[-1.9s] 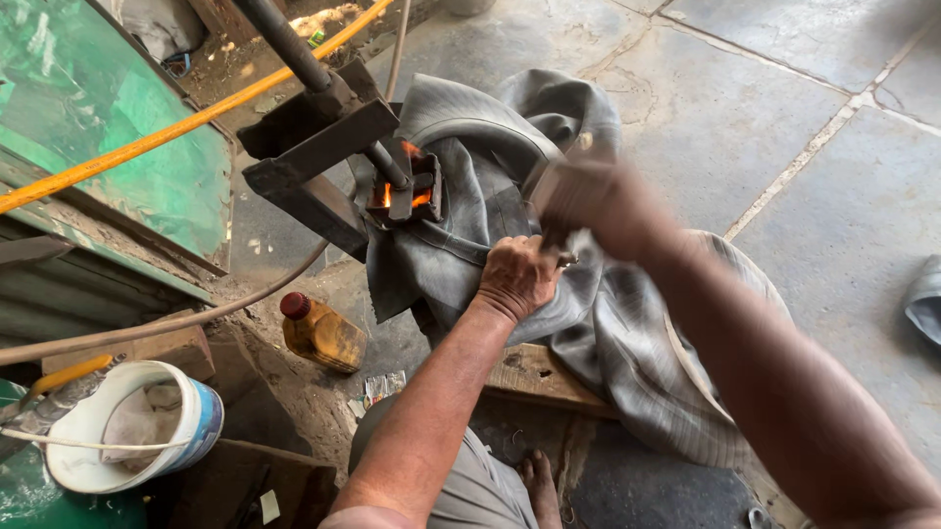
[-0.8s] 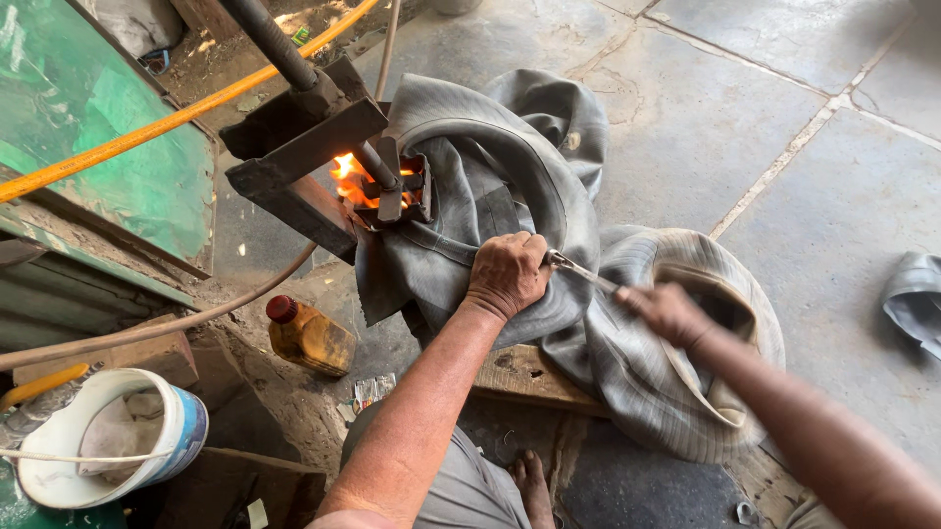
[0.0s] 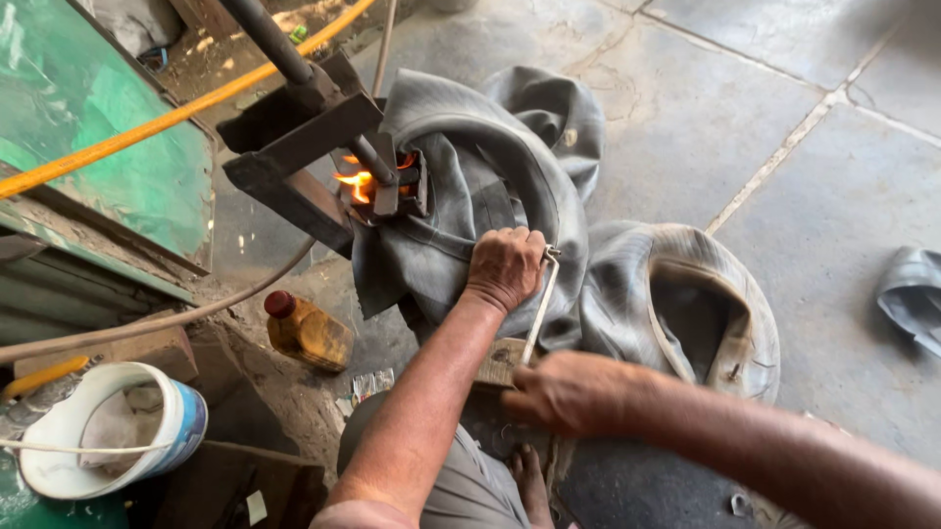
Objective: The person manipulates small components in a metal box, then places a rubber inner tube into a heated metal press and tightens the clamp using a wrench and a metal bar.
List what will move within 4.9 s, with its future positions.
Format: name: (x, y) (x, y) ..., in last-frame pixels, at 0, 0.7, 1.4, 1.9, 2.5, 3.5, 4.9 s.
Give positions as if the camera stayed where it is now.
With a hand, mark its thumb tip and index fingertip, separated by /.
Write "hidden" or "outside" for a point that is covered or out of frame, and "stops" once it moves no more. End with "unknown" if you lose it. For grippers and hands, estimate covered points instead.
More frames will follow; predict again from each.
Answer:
metal offset ring wrench: (534, 332) (530, 191) (518, 314) (557, 254) (604, 180) (582, 319) (588, 311)
right hand: (527, 423)/(526, 406) (497, 213)/(488, 204) (491, 406)/(502, 383) (432, 275)/(447, 258) (626, 97)/(614, 116) (578, 353)/(581, 316) (593, 275)/(582, 283)

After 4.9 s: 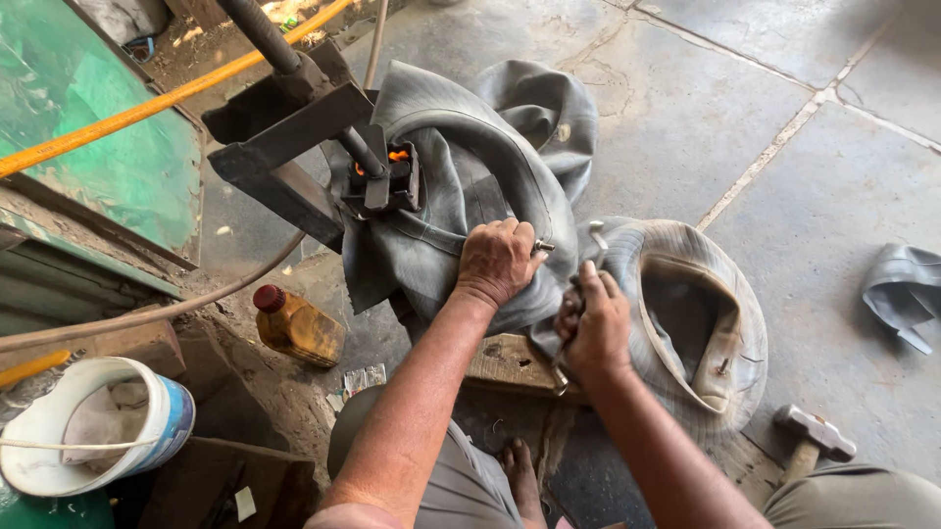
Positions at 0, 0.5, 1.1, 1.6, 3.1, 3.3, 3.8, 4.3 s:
metal offset ring wrench: (576, 306) (564, 257) (606, 242) (624, 252) (548, 170) (526, 171) (564, 178) (619, 182)
right hand: (582, 270)/(571, 278) (542, 247)/(545, 252) (594, 228)/(577, 237) (600, 258)/(596, 255) (554, 208)/(562, 213) (546, 210)/(555, 218) (566, 162)/(580, 148) (617, 196)/(661, 154)

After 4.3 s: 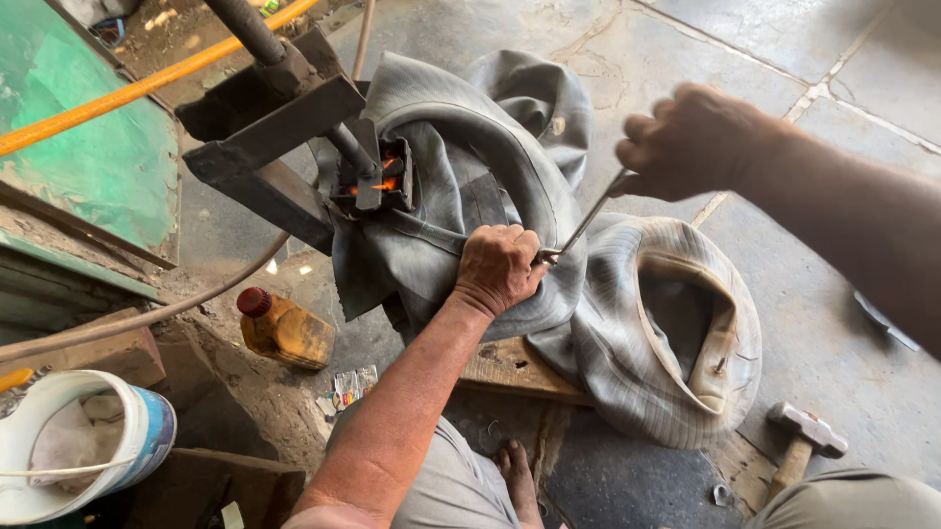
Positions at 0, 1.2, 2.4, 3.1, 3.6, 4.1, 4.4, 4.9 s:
metal offset ring wrench: (615, 185) (534, 328) (620, 272) (586, 200) (543, 182) (579, 184) (620, 210) (615, 276)
right hand: (614, 200)/(657, 154) (537, 333)/(508, 377) (608, 278)/(620, 284) (585, 225)/(599, 218) (553, 207)/(560, 216) (599, 167)/(592, 140) (631, 213)/(670, 182) (615, 285)/(628, 290)

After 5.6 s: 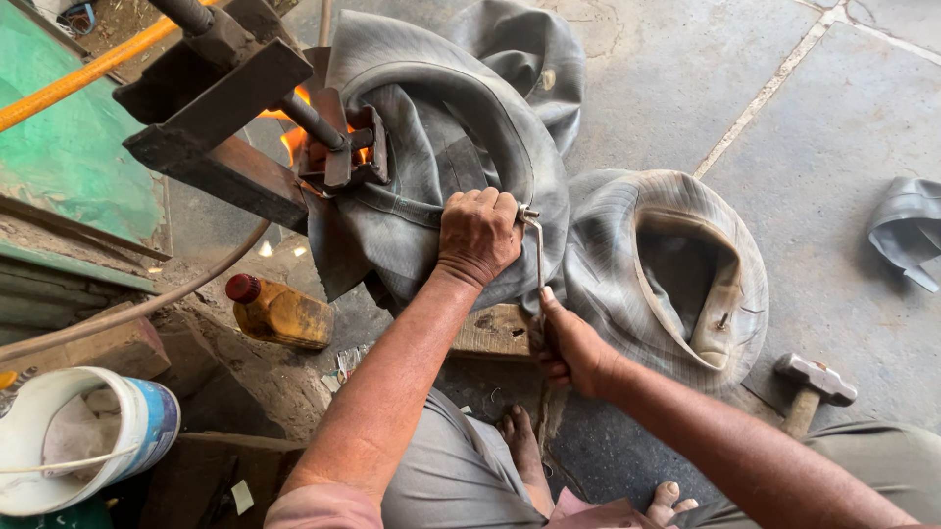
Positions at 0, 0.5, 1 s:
metal offset ring wrench: (541, 287) (520, 287) (588, 253)
right hand: (549, 286)/(546, 341) (528, 288)/(510, 339) (595, 249)/(608, 280)

